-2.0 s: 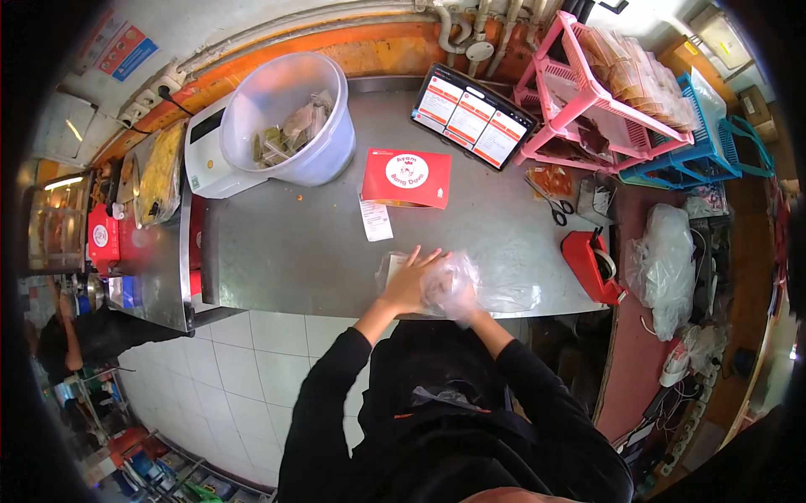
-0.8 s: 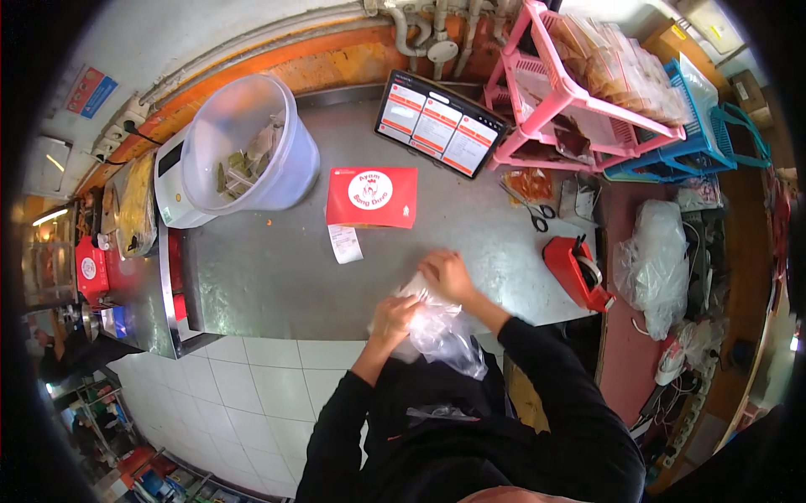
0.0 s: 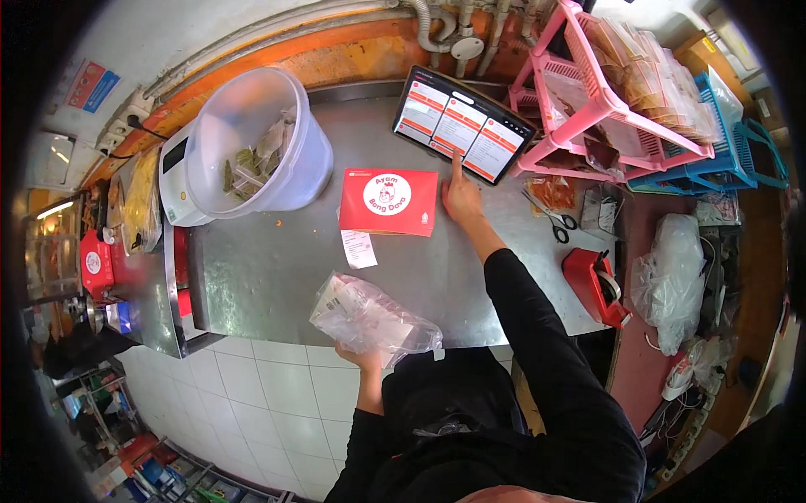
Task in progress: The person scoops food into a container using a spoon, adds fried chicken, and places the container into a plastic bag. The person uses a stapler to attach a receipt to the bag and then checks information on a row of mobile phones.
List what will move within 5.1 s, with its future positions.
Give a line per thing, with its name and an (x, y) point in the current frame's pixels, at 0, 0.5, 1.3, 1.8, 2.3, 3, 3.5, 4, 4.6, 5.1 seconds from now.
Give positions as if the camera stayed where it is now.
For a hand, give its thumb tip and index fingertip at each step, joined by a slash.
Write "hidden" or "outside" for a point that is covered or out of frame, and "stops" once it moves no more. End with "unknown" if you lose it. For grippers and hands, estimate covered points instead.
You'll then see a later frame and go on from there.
food box in a clear plastic bag: (359, 317) (447, 298) (432, 318) (439, 311) (454, 315) (442, 322) (443, 320) (436, 319) stops
left hand: (363, 323)/(357, 320) (441, 312)/(438, 307) (431, 308)/(428, 309) (429, 306)/(436, 305) (442, 323)/(435, 314) (438, 340)/(443, 331) (438, 337)/(447, 328) (428, 337)/(434, 328) (429, 337)/(430, 324) (418, 327)/(417, 312)
right hand: (445, 184)/(463, 150) (608, 203)/(609, 199) (454, 313)/(455, 313) (491, 327)/(491, 324) (448, 330)/(450, 329) (459, 337)/(460, 335) (460, 332)/(462, 328) (452, 335)/(458, 329) (437, 327)/(440, 317) (589, 285)/(597, 278)

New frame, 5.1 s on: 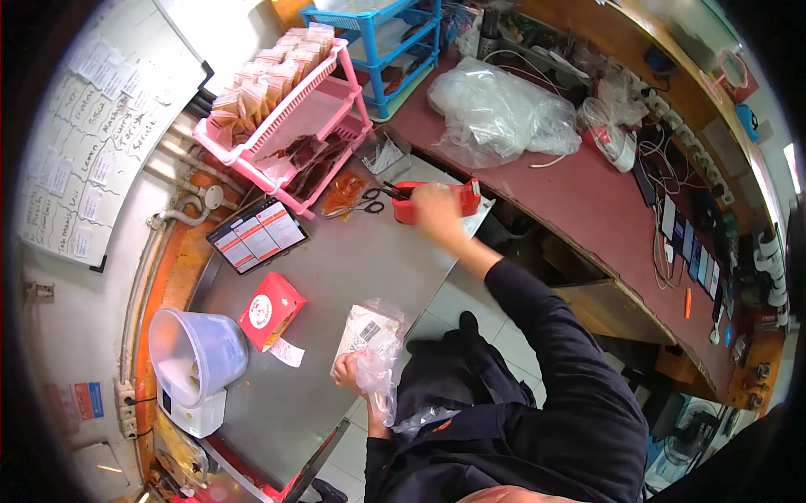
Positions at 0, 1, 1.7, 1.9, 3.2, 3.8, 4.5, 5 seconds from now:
food box in a clear plastic bag: (370, 343) (565, 236) (620, 200) stops
long white order receipt: hidden (769, 255) (769, 255) (769, 255) (769, 255) (769, 255) (714, 301) (627, 221)
left hand: (369, 361)/(358, 353) (560, 228)/(545, 201) (760, 273)/(765, 268) (764, 271)/(767, 264) (764, 246)/(769, 234) (771, 275)/(777, 271) (716, 308)/(720, 294) (629, 229)/(635, 216)
right hand: (421, 209)/(419, 198) (613, 208)/(609, 207) (678, 349)/(676, 348) (686, 351)/(684, 350) (681, 326)/(677, 326) (677, 324)/(673, 324) (681, 325)/(677, 324) (674, 286)/(670, 284)

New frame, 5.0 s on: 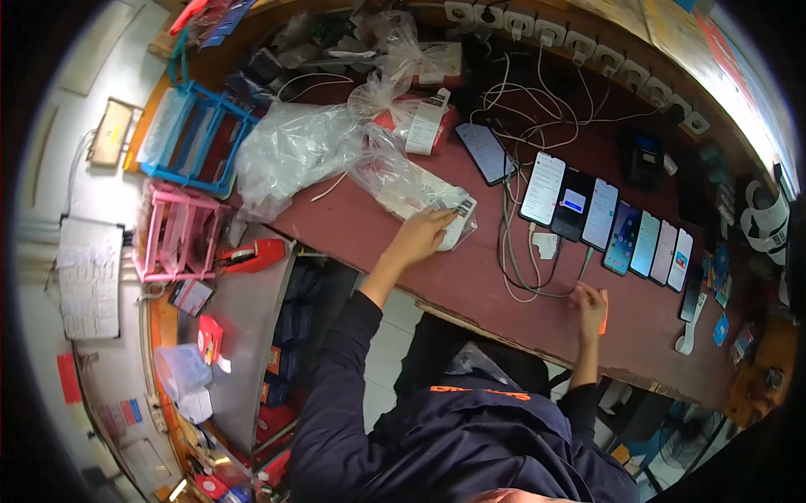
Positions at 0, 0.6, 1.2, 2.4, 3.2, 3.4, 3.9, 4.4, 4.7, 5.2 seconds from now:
long white order receipt: (453, 216) (441, 232) (444, 240) hidden hidden hidden hidden hidden hidden hidden
left hand: (442, 232)/(453, 210) (437, 227)/(451, 205) (440, 229)/(455, 205) (297, 369)/(289, 363) (230, 430)/(230, 430) (241, 468)/(243, 470) (258, 491)/(262, 491) (252, 491)/(256, 491) (250, 484)/(253, 485) (243, 469)/(242, 470)
right hand: (579, 288)/(577, 283) (464, 223)/(468, 225) (460, 225)/(471, 242) (311, 346)/(317, 346) (281, 345)/(280, 335) (238, 408)/(242, 402) (252, 460)/(255, 456) (254, 461)/(256, 457) (250, 443)/(253, 439) (249, 428)/(252, 423)

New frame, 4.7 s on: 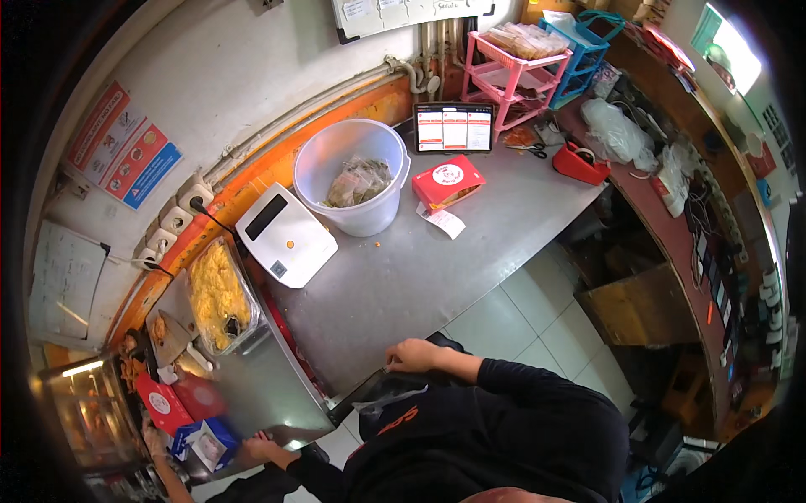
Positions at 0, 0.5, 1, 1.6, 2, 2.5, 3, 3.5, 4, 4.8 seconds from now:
left hand: (244, 440)/(245, 442) (267, 412)/(259, 413) (269, 412)/(259, 411) (278, 412)/(268, 413) (283, 400)/(272, 401) (442, 427)/(429, 417) outside outside outside (284, 463)/(279, 459)
right hand: (390, 369)/(392, 363) (421, 338)/(421, 333) (422, 341)/(422, 336) (427, 343)/(426, 338) (434, 337)/(434, 334) (431, 337)/(432, 334) (423, 348)/(424, 345) (435, 346)/(436, 341) (405, 400)/(405, 395) (321, 433)/(322, 430)

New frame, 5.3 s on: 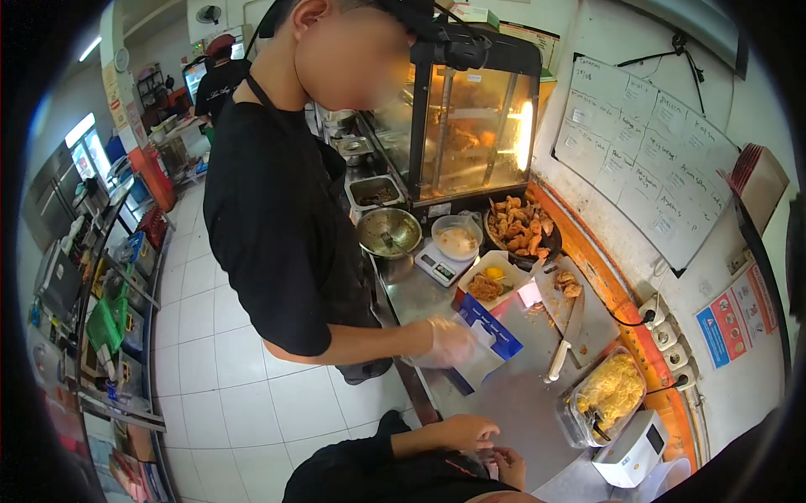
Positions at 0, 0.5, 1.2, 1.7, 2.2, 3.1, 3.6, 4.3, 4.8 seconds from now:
white printed order slip: hidden hidden hidden (367, 48) (427, 91) (486, 236) (461, 246) (467, 265) (484, 298)
open blue food box: (479, 345) (479, 345) (479, 345) (479, 345) (479, 345) (479, 345) (479, 345) (479, 345) (497, 368)
left hand: (491, 444)/(495, 432) (478, 433)/(486, 422) (426, 349)/(430, 340) (389, 305)/(394, 300) (418, 317)/(425, 310) (465, 303)/(478, 264) (455, 315)/(478, 278) (448, 330)/(474, 286) (459, 345)/(483, 307)
right hand: (496, 454)/(495, 451) (482, 423)/(483, 418) (493, 217)/(480, 215) (417, 207)/(413, 207) (409, 102)/(425, 108) (484, 297)/(511, 259) (505, 369)/(505, 371) (489, 388)/(493, 389) (509, 417)/(519, 410)

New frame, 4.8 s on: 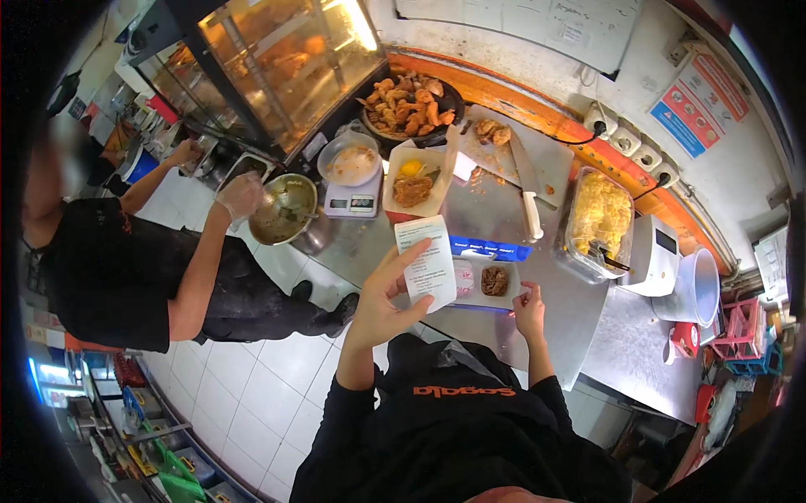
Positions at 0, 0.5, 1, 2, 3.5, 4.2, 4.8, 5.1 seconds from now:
white printed order slip: (426, 263) (535, 269) (590, 310) (622, 300) (633, 285) (599, 280) (629, 310) (634, 319)
open blue food box: (481, 277) (551, 295) (566, 319) (619, 302) (619, 302) (571, 301) (585, 323) (587, 324)
black serving tongs: (606, 257) (606, 257) (605, 256) (603, 256) (611, 247) (623, 259) stops
left hand: (431, 300)/(427, 242) (505, 302)/(512, 250) (563, 309)/(577, 262) (569, 324)/(584, 276) (581, 324)/(597, 272) (550, 318)/(559, 262) (566, 341)/(587, 284) (567, 352)/(588, 287)
right hand: (520, 298)/(524, 286) (569, 322)/(573, 309) (575, 321)/(573, 315) (600, 267)/(598, 260) (605, 266)/(608, 259) (573, 321)/(576, 316) (586, 337)/(587, 334) (586, 332)/(587, 332)

